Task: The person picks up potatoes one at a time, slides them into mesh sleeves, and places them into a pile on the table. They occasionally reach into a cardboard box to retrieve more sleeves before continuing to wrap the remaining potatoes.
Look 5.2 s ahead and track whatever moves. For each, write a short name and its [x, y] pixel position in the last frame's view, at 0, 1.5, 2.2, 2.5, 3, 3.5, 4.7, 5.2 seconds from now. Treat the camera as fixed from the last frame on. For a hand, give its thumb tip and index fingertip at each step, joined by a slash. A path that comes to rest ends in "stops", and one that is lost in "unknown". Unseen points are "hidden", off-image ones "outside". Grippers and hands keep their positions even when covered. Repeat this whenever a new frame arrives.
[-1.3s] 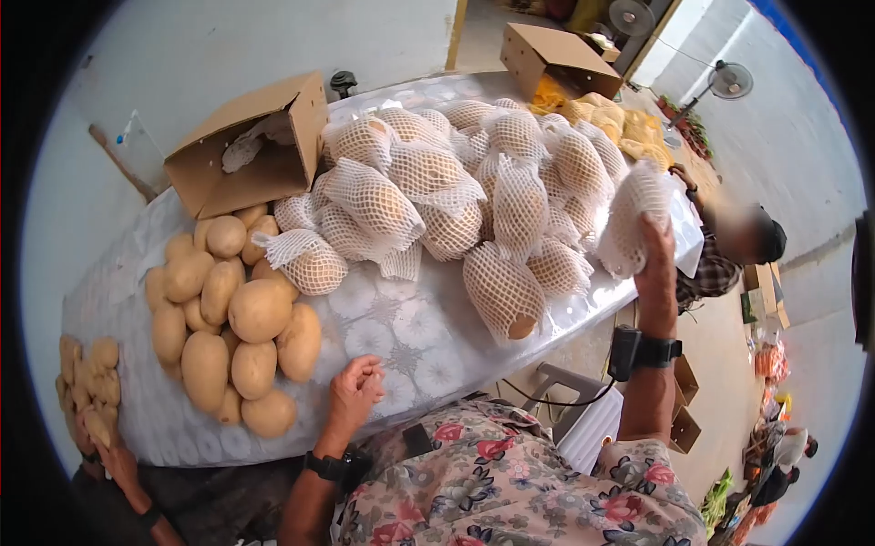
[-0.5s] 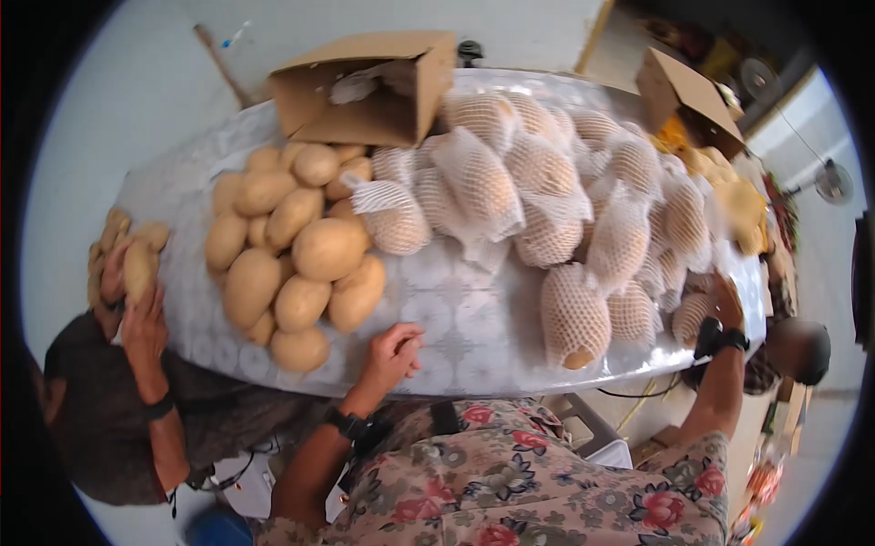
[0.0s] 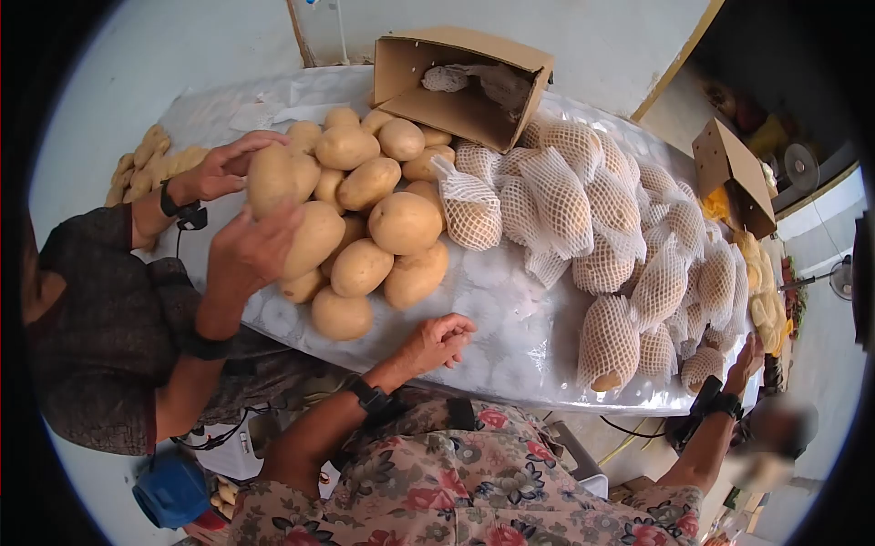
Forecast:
white foam mesh sleeve: [498, 85] [475, 70] [449, 91] [500, 159] [389, 303] [438, 301] [398, 292] [380, 293]
white foam mesh sleeve: hidden hidden [443, 109] [455, 190] [360, 310] [366, 337] [361, 379] [375, 369]
left hand: [465, 340]/[471, 332] [419, 341]/[423, 326] [416, 331]/[420, 324] [419, 339]/[423, 325] [420, 344]/[427, 321] [342, 338]/[355, 318] [363, 336]/[367, 320] [379, 333]/[376, 312]
right hand: [752, 336]/[755, 331] [468, 85]/[477, 75] [460, 104]/[465, 109] [545, 185]/[527, 184] [432, 330]/[424, 330] [481, 293]/[482, 280] [428, 321]/[424, 305] [387, 334]/[401, 314]

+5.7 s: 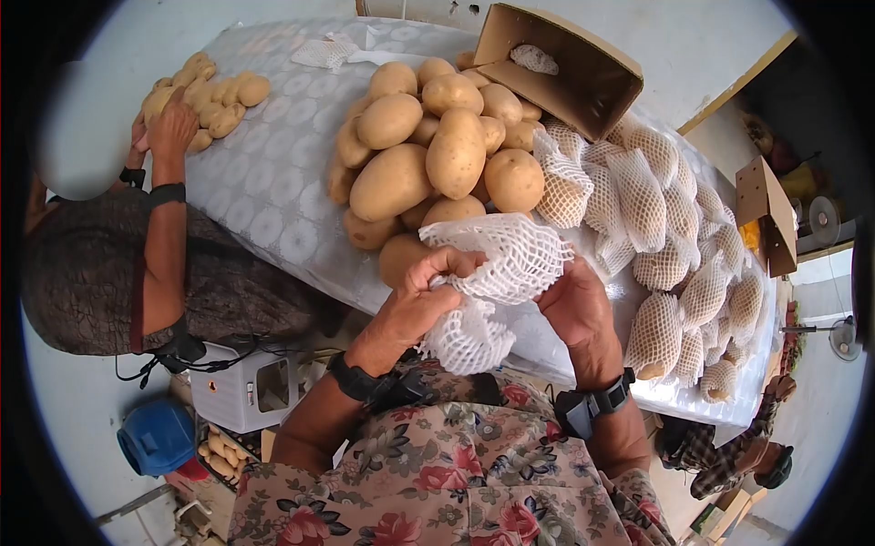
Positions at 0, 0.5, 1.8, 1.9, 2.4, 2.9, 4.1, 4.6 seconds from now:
white foam mesh sleeve: [506, 255] [441, 277] [442, 258] [461, 251] [561, 292] [570, 332] [553, 275] [554, 274]
white foam mesh sleeve: [468, 337] [436, 332] [451, 313] [470, 310] [524, 347] [531, 374] [521, 358] [523, 351]
large oblong potato: [455, 153] [455, 153] [550, 222] [567, 292] [579, 353] [576, 357] [553, 286] [551, 283]
left hand: [465, 296]/[472, 278] [422, 283]/[426, 277] [432, 262]/[434, 254] [453, 255]/[454, 250] [556, 317]/[566, 297] [561, 345]/[589, 328] [542, 330]/[535, 320] [539, 320]/[533, 309]
right hand: [565, 242]/[549, 240] [526, 221]/[539, 187] [603, 229]/[542, 191] [621, 309]/[558, 222] [613, 370]/[589, 311] [591, 380]/[610, 309] [589, 294]/[587, 288] [583, 300]/[581, 292]

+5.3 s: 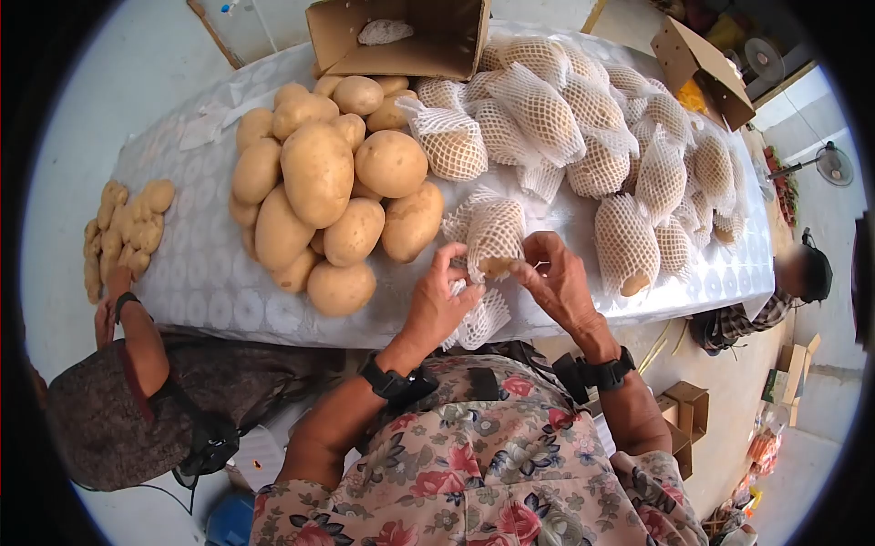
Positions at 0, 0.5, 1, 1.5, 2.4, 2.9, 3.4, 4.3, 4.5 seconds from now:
white foam mesh sleeve: [492, 232] [490, 242] [498, 242] [502, 248] [504, 250] [506, 257] [502, 247] [504, 246] [504, 254]
large oblong potato: [495, 240] [492, 242] [500, 244] [502, 250] stops
left hand: [480, 290]/[462, 252] [479, 298]/[472, 282] [481, 290]/[474, 272] [497, 302]/[481, 266] [488, 277]/[469, 238] [479, 281]/[472, 251] [467, 272]/[464, 252] [458, 260]/[459, 237] [463, 256]/[464, 252]
right hand: [513, 263]/[528, 251] [498, 307]/[497, 295] [492, 309]/[495, 301] [514, 243]/[531, 197] [540, 273]/[542, 244] [531, 287]/[545, 232] [528, 262]/[535, 222] [540, 239]/[537, 210] [537, 258]/[536, 218]

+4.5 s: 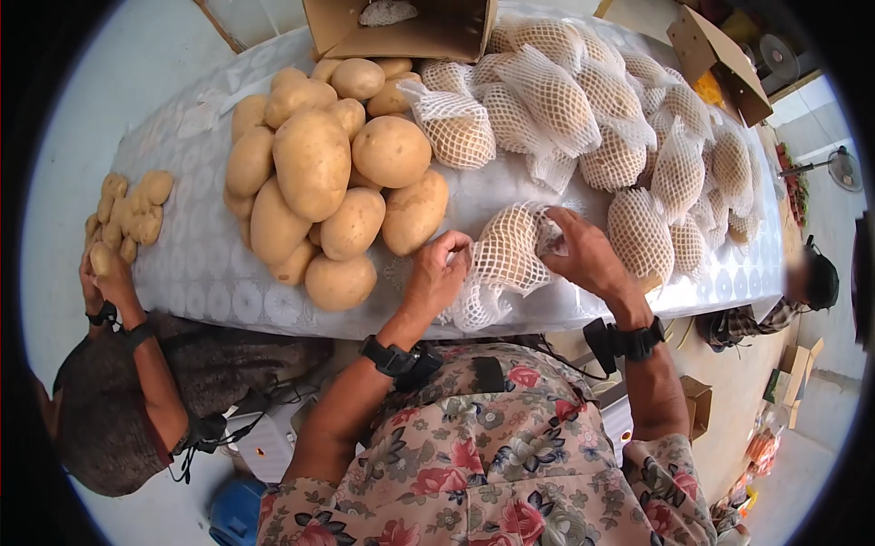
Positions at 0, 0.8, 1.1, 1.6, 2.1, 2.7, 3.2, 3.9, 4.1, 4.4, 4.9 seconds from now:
white foam mesh sleeve: [511, 248] [503, 258] [500, 257] [512, 251] [518, 259] [512, 252] [499, 258] [505, 266] stops
white foam mesh sleeve: [474, 306] [457, 313] [448, 319] [469, 305] [489, 324] [491, 323] [486, 323] [480, 329] stops
large oblong potato: [511, 248] [503, 258] [500, 257] [510, 250] [516, 258] [511, 256] [499, 263] [503, 271] stops
left hand: [467, 250]/[469, 245] [450, 268]/[450, 262] [443, 277]/[445, 262] [486, 248]/[472, 227] [510, 291]/[490, 226] [504, 290]/[479, 231] [497, 293]/[475, 235] stops
right hand: [546, 254]/[546, 211] [540, 276]/[531, 220] [533, 270]/[528, 210] [528, 252]/[536, 216] [553, 256]/[558, 244] [528, 297]/[547, 203] [497, 258]/[514, 200] [506, 249]/[506, 222] [499, 256]/[498, 224] [519, 225]/[519, 225] [540, 191]/[520, 223]

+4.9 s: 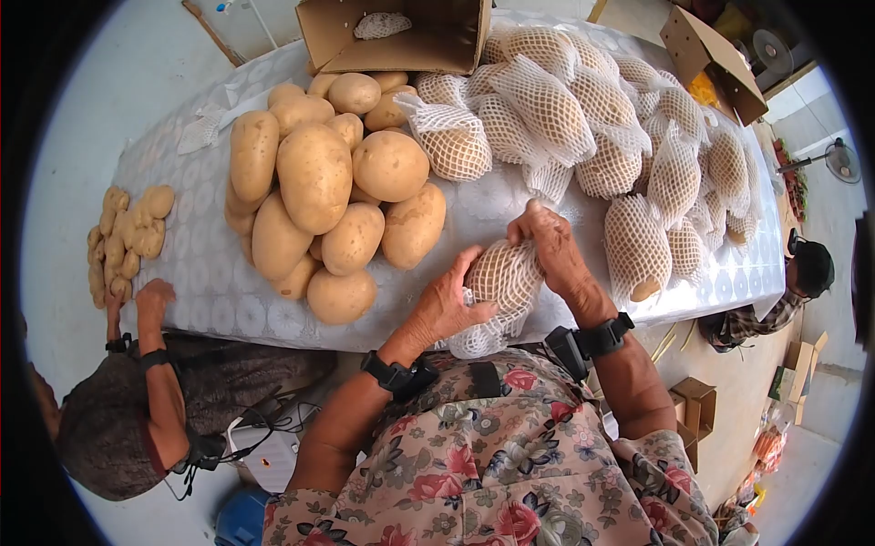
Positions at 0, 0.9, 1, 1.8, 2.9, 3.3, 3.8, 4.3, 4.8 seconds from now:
white foam mesh sleeve: [505, 276] [504, 283] [504, 283] [528, 249] [494, 316] [495, 329] [499, 325] [484, 289] [496, 246]
white foam mesh sleeve: [480, 337] [479, 338] [479, 338] [490, 342] [450, 380] [451, 383] [454, 375] [453, 355] [492, 341]
large oblong potato: [503, 278] [502, 283] [502, 283] [528, 249] [494, 321] [495, 335] [499, 328] [484, 296] [498, 255]
left hand: [493, 308]/[475, 245] [491, 306]/[480, 253] [490, 306]/[481, 254] [469, 258]/[511, 240] [487, 349]/[499, 290] [493, 359]/[504, 306] [494, 341]/[501, 287] [481, 304]/[489, 261] [502, 282]/[492, 248]
right hand: [535, 203]/[517, 234] [519, 262]/[511, 246] [518, 270]/[507, 255] [535, 287]/[544, 245] [509, 275]/[482, 274] [477, 315]/[467, 292] [526, 227]/[498, 244] [570, 228]/[547, 197] [501, 316]/[525, 224]

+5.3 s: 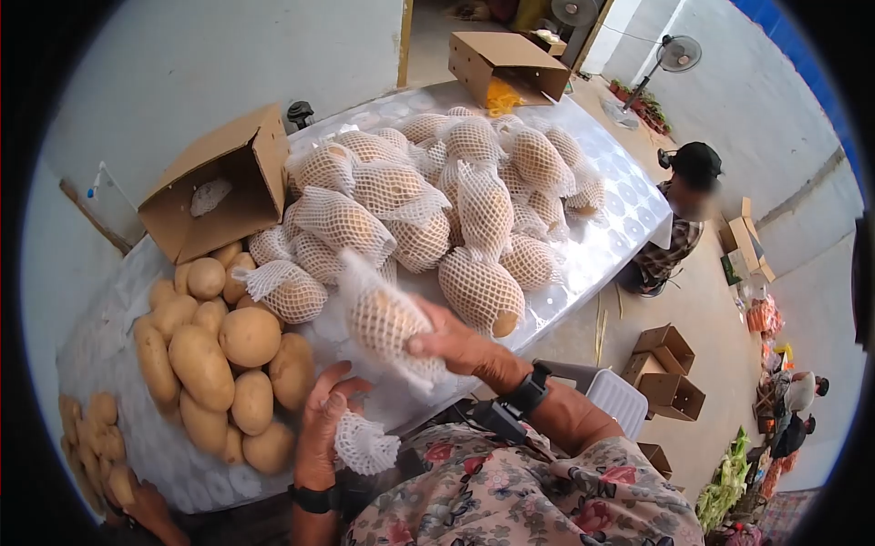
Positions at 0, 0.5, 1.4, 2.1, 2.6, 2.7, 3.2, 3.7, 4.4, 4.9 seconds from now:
white foam mesh sleeve: [387, 322] [599, 237] [587, 226] [530, 253] stops
white foam mesh sleeve: [365, 444] [361, 436] [362, 429] [307, 409] [308, 388] [316, 387] [334, 388] [336, 370] [300, 435] [250, 453]
large oblong potato: [388, 325] [599, 239] [588, 227] [530, 253] stops
left hand: [342, 398]/[349, 368] [339, 398]/[343, 393] [337, 397]/[340, 389] [261, 394]/[278, 378] [291, 407]/[302, 387] [302, 403]/[308, 389] [318, 400]/[316, 390] [324, 419]/[308, 406] [294, 435]/[299, 430] [238, 456]/[236, 447]
right hand: [410, 349]/[380, 303] [603, 231]/[602, 226] [599, 231]/[605, 226] [317, 390]/[312, 367] [335, 348]/[323, 339] [352, 316]/[339, 323] [351, 351]/[354, 353] [351, 328]/[352, 324] [252, 383]/[235, 326] [174, 382]/[171, 316]

